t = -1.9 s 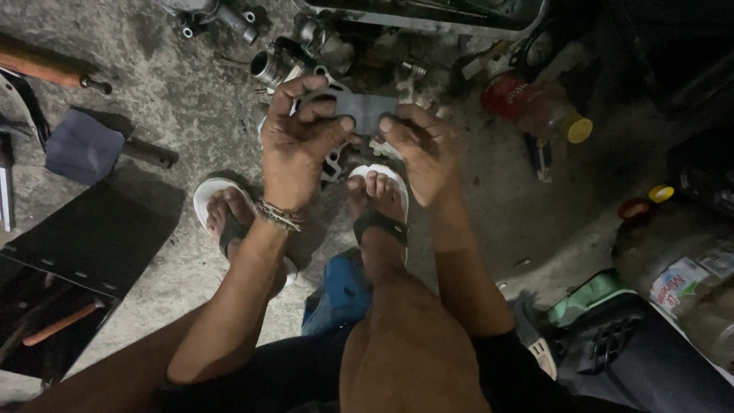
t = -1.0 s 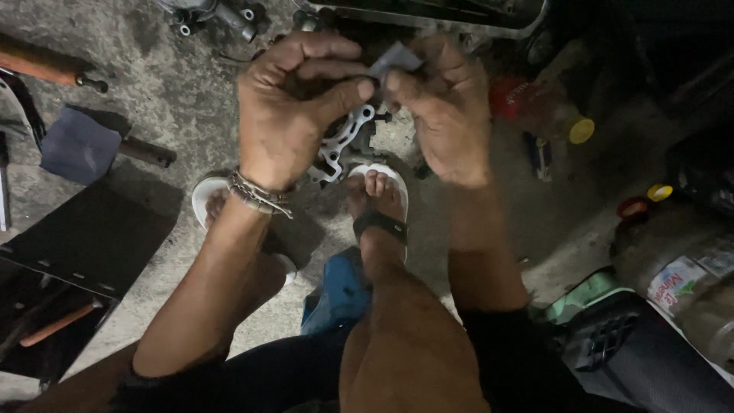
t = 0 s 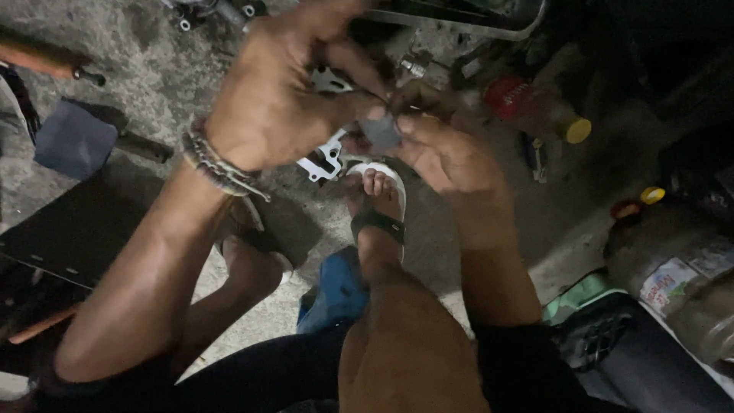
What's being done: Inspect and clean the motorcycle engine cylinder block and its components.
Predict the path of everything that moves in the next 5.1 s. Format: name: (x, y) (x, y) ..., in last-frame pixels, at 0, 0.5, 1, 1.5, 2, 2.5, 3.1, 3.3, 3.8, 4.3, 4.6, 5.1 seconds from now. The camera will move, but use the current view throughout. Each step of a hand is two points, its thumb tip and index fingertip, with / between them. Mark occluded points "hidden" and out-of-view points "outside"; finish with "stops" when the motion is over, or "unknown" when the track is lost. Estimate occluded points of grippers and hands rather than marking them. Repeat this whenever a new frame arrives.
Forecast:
small grey sandpaper piece: (381, 130) (380, 127) (365, 113) (364, 111) (366, 110) (356, 121) (389, 77) (368, 105) (350, 102) (361, 98) (357, 112) (358, 104)
left hand: (388, 102)/(388, 25) (290, 58)/(261, 20) (297, 75)/(275, 41) (298, 74)/(284, 47) (296, 77)/(281, 47) (303, 75)/(282, 46) (302, 74)/(278, 48) (301, 73)/(278, 46) (300, 73)/(277, 46) (297, 71)/(277, 43) (300, 70)/(278, 42) (302, 74)/(281, 50)
right hand: (401, 122)/(390, 120) (371, 136)/(374, 124) (355, 127)/(353, 112) (357, 127)/(353, 112) (362, 122)/(361, 106) (348, 126)/(345, 119) (383, 79)/(386, 98) (362, 104)/(377, 82) (347, 108)/(366, 110) (356, 107)/(397, 86) (354, 105)/(381, 122) (359, 101)/(371, 108)

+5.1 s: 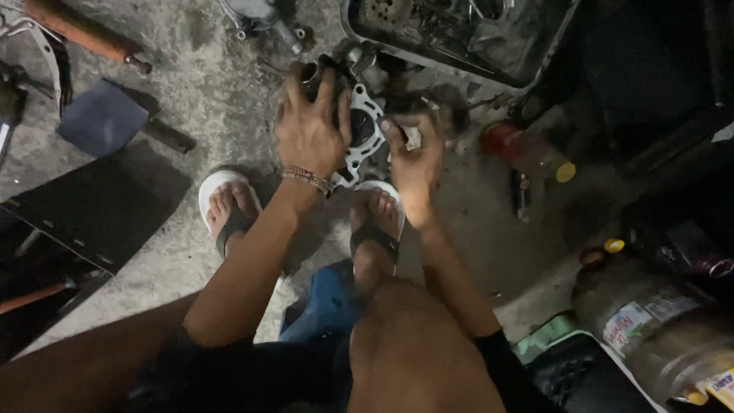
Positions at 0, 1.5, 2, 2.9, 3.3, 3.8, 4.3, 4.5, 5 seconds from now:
small grey sandpaper piece: (388, 122) (378, 102) (375, 105) (364, 93) (373, 95) (368, 79) (365, 87) (364, 80) (371, 79)
left hand: (347, 88)/(333, 66) (347, 85)/(331, 64) (345, 86)/(332, 63) (339, 86)/(333, 63) (330, 85)/(313, 50) (325, 91)/(303, 54) (324, 88)/(298, 54) stops
right hand: (389, 119)/(397, 127) (375, 104)/(390, 108) (369, 102)/(392, 108) (362, 97)/(385, 95) (366, 99)/(420, 47) (363, 86)/(407, 44) (355, 90)/(379, 89) (351, 87)/(377, 87) (368, 74)/(380, 73)

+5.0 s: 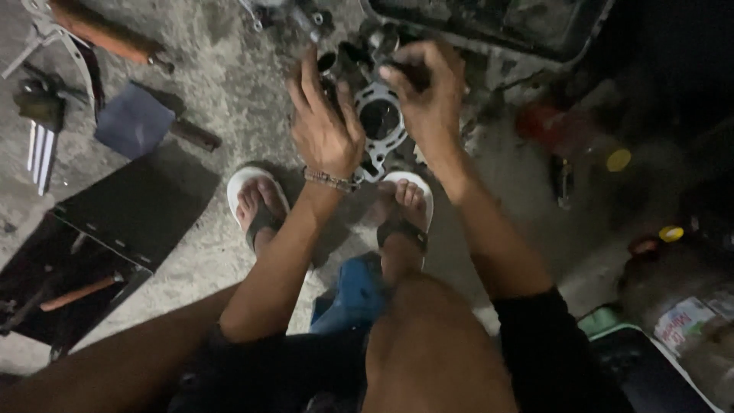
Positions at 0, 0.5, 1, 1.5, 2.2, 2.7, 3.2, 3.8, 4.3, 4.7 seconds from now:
small grey sandpaper piece: (390, 69) (383, 79) (376, 88) (378, 81) (358, 100) (363, 88) (365, 94) (365, 96) (368, 88) (363, 89)
left hand: (340, 82)/(308, 47) (336, 96)/(299, 70) (395, 177)/(309, 99) (391, 169)/(308, 98) (392, 172)/(305, 96) (388, 171)/(307, 100) (391, 169)/(307, 100) (393, 167)/(304, 96) (391, 168)/(305, 100) (391, 166)/(307, 102)
right hand: (386, 64)/(399, 61) (371, 117)/(372, 99) (379, 108)/(371, 86) (381, 116)/(364, 90) (371, 121)/(355, 97) (362, 115)/(345, 90) (377, 116)/(360, 101) (373, 120)/(359, 106) (379, 110)/(365, 98) (374, 121)/(353, 106)

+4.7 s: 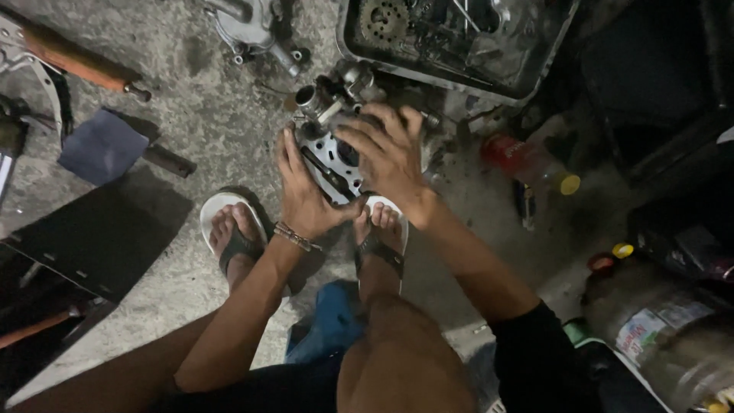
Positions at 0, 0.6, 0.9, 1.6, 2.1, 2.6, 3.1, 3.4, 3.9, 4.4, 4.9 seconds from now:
small grey sandpaper piece: (341, 124) (337, 134) (341, 130) (348, 136) (375, 110) (449, 142) hidden hidden hidden hidden (338, 139)
right hand: (352, 153)/(331, 140) (362, 149)/(336, 143) (361, 151)/(334, 145) (366, 156)/(348, 142) (389, 136)/(369, 118) (445, 142)/(447, 135) (456, 175)/(452, 175) (438, 207)/(443, 198) (422, 203)/(435, 193) (436, 198)/(440, 194) (330, 143)/(339, 138)

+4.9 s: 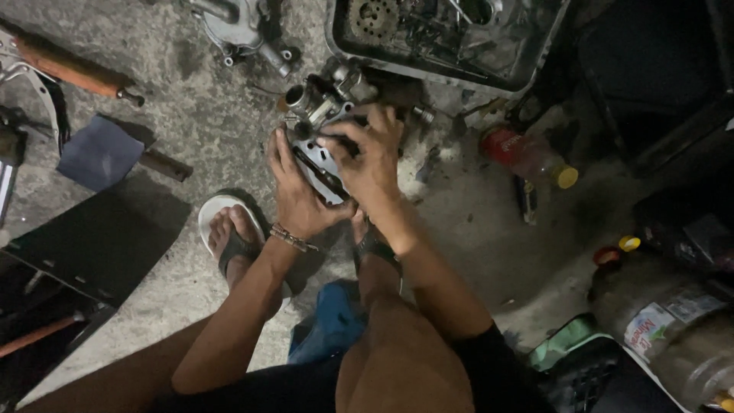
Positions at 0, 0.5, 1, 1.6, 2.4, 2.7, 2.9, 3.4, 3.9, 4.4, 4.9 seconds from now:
small grey sandpaper piece: (323, 139) (321, 134) (344, 109) (332, 101) (344, 105) (337, 115) (345, 118) (327, 138) (347, 121) (325, 145) (354, 117)
right hand: (316, 143)/(324, 137) (313, 126)/(334, 137) (339, 111)/(351, 119) (324, 104)/(344, 114) (339, 107)/(356, 118) (326, 115)/(351, 121) (329, 119)/(355, 121) (317, 138)/(346, 138) (336, 117)/(356, 126) (314, 144)/(342, 141) (341, 118)/(358, 123)

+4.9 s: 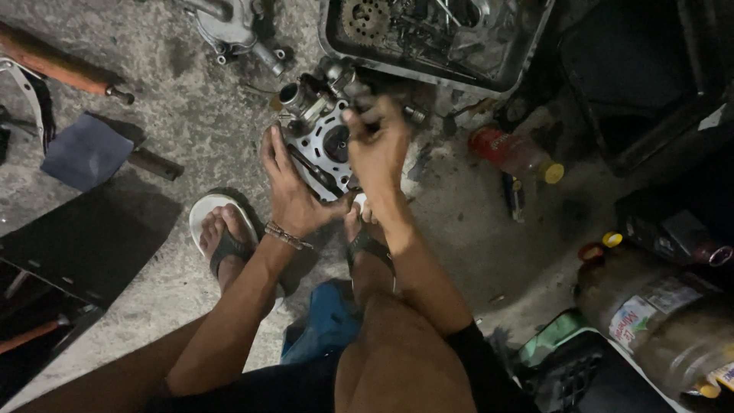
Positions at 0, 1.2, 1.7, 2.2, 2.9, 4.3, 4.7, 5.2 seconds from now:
small grey sandpaper piece: (350, 112) (341, 120) (362, 125) (376, 135) (352, 110) (373, 131) (368, 128) (367, 137)
right hand: (337, 114)/(353, 118) (328, 121)/(358, 121) (357, 120)/(379, 129) (371, 138)/(386, 136) (349, 112)/(372, 118) (371, 128)/(393, 138) (367, 125)/(388, 132) (364, 136)/(385, 142)

